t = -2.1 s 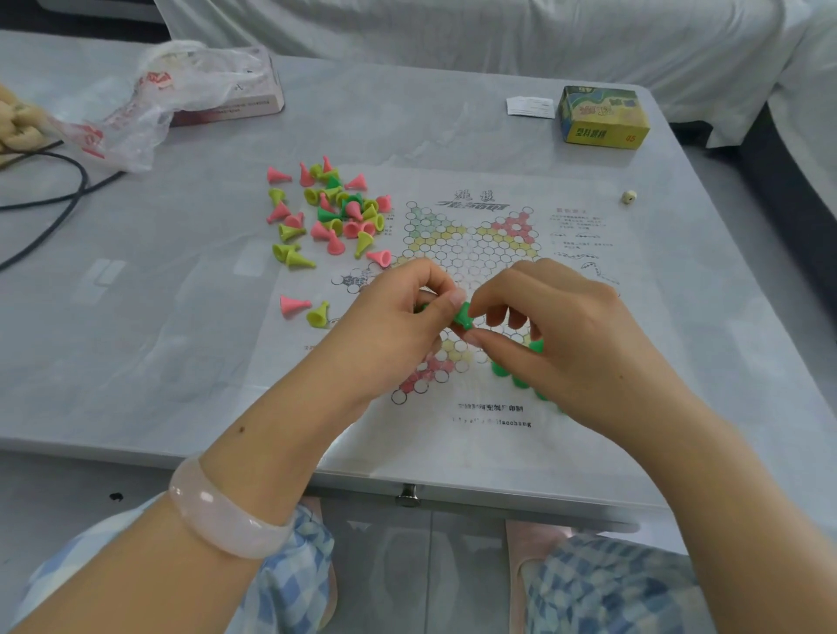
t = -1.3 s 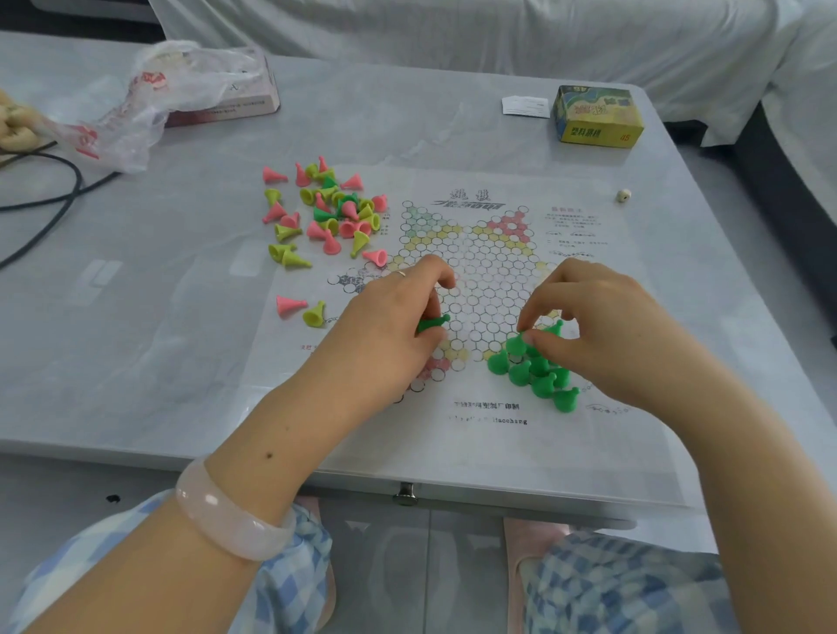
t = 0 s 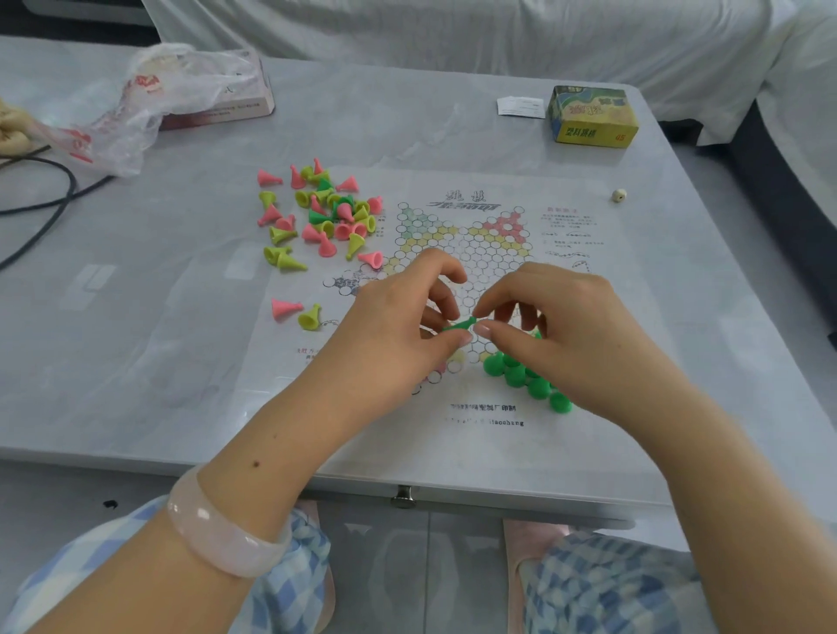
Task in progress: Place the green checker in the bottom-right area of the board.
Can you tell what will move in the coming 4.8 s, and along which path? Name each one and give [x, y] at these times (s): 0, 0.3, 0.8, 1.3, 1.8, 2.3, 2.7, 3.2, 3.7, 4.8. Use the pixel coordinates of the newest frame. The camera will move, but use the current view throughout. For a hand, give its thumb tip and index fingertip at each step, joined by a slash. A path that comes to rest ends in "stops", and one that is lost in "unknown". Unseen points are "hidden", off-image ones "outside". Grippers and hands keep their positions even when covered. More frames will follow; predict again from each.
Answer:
green cone checker: [462, 325] [465, 319] [509, 292] [552, 312] [545, 316] stops
left hand: [475, 331]/[477, 281] [484, 324]/[477, 276] [486, 319]/[482, 279] [447, 338]/[445, 322] [450, 335]/[452, 316] [448, 333]/[450, 312] [375, 242]/[383, 222] [328, 214]/[331, 203] [349, 202]/[356, 204] [369, 208]/[358, 206]
right hand: [474, 322]/[471, 317] [474, 315]/[476, 320] [521, 280]/[514, 284] [565, 296]/[553, 299] [558, 300]/[547, 302] [560, 306]/[548, 302] [590, 301]/[559, 292] [587, 282]/[560, 271] stops

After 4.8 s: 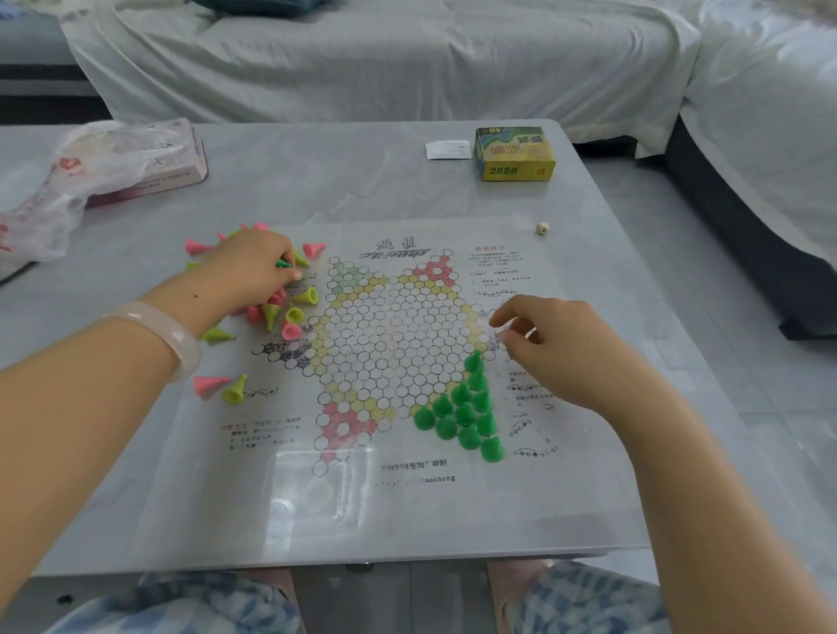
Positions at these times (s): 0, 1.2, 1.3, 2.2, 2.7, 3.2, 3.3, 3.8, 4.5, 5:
green cone checker: hidden [431, 331] [442, 334] [453, 377] [445, 381] [445, 381] [445, 381] hidden hidden hidden
green cone checker: hidden hidden hidden hidden hidden [398, 353] [411, 353] [434, 385] [432, 388] [427, 391]
green cone checker: hidden hidden hidden hidden hidden hidden hidden [360, 383] [363, 380] [367, 348]
left hand: [298, 267]/[289, 265] [358, 334]/[391, 328] [361, 331]/[381, 320] [399, 359]/[393, 349] [401, 339]/[389, 352] [399, 347]/[393, 342] [363, 360]/[378, 348] [366, 382]/[368, 348] [380, 376]/[368, 351] [389, 343]/[383, 348]
right hand: [503, 321]/[483, 315] [444, 309]/[424, 308] [453, 320]/[441, 322] [452, 356]/[445, 357] [426, 349]/[418, 339] [409, 343]/[402, 345] [426, 340]/[420, 342] [439, 362]/[433, 365] [438, 365]/[430, 369] [413, 357]/[408, 345]

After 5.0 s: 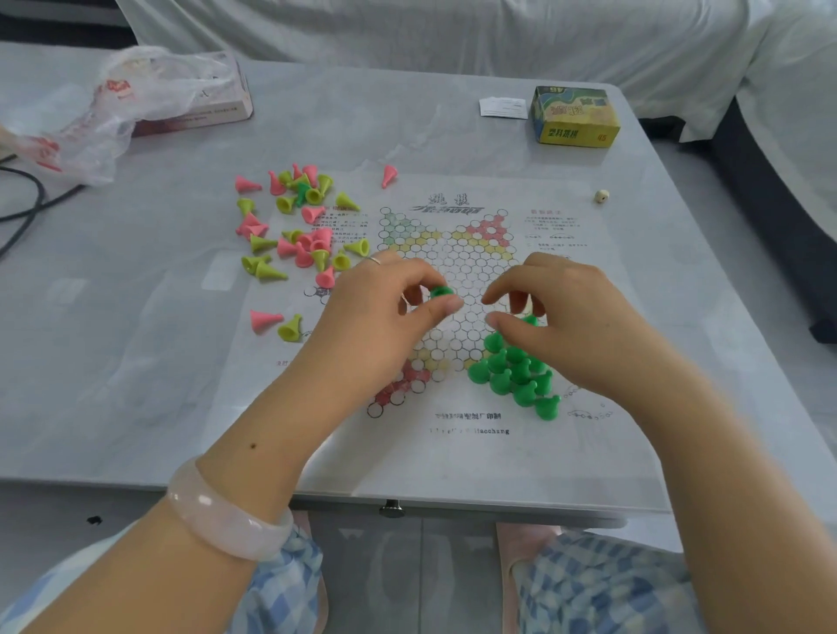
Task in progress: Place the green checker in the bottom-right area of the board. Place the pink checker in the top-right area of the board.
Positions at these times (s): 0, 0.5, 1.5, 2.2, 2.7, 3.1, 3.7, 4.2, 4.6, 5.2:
green cone checker: [441, 292] [455, 286] [477, 352] stops
green cone checker: [301, 191] [301, 191] [301, 191] [328, 193] [352, 195] [434, 308] [461, 356] [456, 363] stops
left hand: [461, 290]/[453, 295] [442, 280]/[467, 291] [333, 235]/[336, 217] [295, 188]/[306, 181] [353, 169]/[340, 179] [432, 298]/[444, 311] [404, 322]/[396, 266] [394, 321]/[385, 269] [318, 315]/[313, 292] [265, 305]/[276, 310]
right hand: [480, 308]/[474, 297] [470, 290]/[465, 284] [479, 329]/[474, 337] [477, 325]/[477, 332] [478, 328]/[468, 324] [450, 304]/[445, 304] [463, 327]/[459, 332] [454, 335]/[450, 338] [448, 329]/[438, 320] [464, 297]/[454, 305]

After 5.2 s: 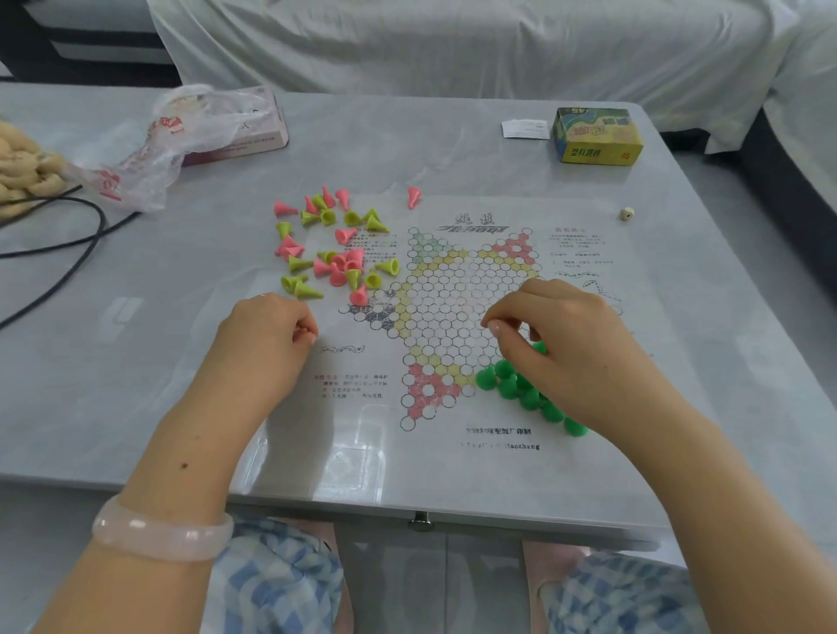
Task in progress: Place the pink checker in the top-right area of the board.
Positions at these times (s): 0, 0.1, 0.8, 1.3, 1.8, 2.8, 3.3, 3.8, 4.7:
pink cone checker: hidden hidden [414, 339] [474, 281] [668, 217] [544, 225] [526, 228] stops
pink cone checker: hidden hidden hidden hidden hidden hidden [281, 190] [312, 191] [449, 237]
pink cone checker: hidden hidden hidden hidden hidden hidden [286, 216] [305, 226] [436, 269]
left hand: [302, 322]/[312, 327] [305, 325]/[313, 330] [427, 343]/[464, 313] [340, 311]/[353, 285] [334, 260]/[345, 246] unknown
right hand: [493, 316]/[483, 323] [493, 316]/[483, 323] [419, 334]/[412, 327] [490, 275]/[466, 280] [684, 200]/[668, 201] [558, 205]/[548, 212] [537, 205]/[532, 209] [535, 211]/[524, 191] [448, 232]/[440, 228]

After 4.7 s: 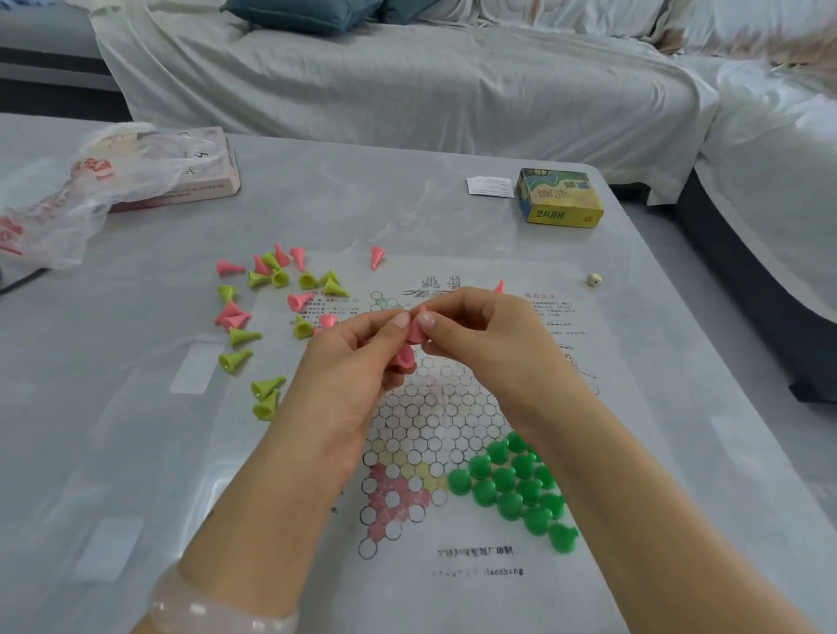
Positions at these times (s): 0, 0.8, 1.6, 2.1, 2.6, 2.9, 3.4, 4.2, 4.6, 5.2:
pink cone checker: [417, 327] [506, 306] stops
pink cone checker: hidden [354, 329] [347, 325] [354, 317] [407, 313] [410, 307] [494, 287] [483, 300] stops
pink cone checker: [403, 356] [340, 352] [337, 351] [339, 352] [362, 357] [375, 360] [397, 365] hidden hidden [507, 293]
left hand: [403, 315]/[425, 314] [356, 319]/[382, 296] [353, 316]/[367, 292] [362, 304]/[368, 298] [411, 302]/[415, 314] [405, 309]/[404, 302] [420, 352]/[414, 319] [407, 348]/[420, 352] [391, 320]/[406, 323] [377, 316]/[378, 287]
right hand: [416, 316]/[407, 313] [514, 293]/[506, 293] [508, 295]/[500, 291] [509, 295]/[505, 291] [396, 274]/[385, 289] [402, 290]/[392, 286] [493, 271]/[489, 272] [485, 284]/[485, 281] [425, 287]/[409, 306] [514, 278]/[504, 279]

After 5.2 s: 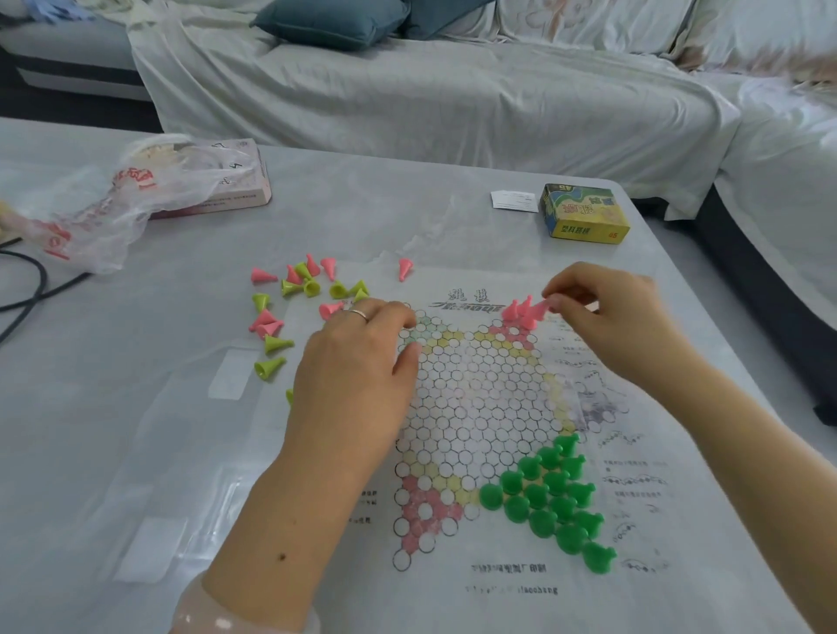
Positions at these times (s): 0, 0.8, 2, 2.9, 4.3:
pink cone checker: [539, 310] [540, 343] [531, 334] stops
left hand: [414, 330]/[414, 301] [376, 331]/[374, 313] [331, 323]/[345, 307] [354, 335]/[374, 326] [344, 311]/[358, 310]
right hand: [546, 294]/[536, 295] [552, 323]/[544, 324] [541, 313]/[538, 313] [554, 301]/[547, 309] [571, 316]/[572, 312]

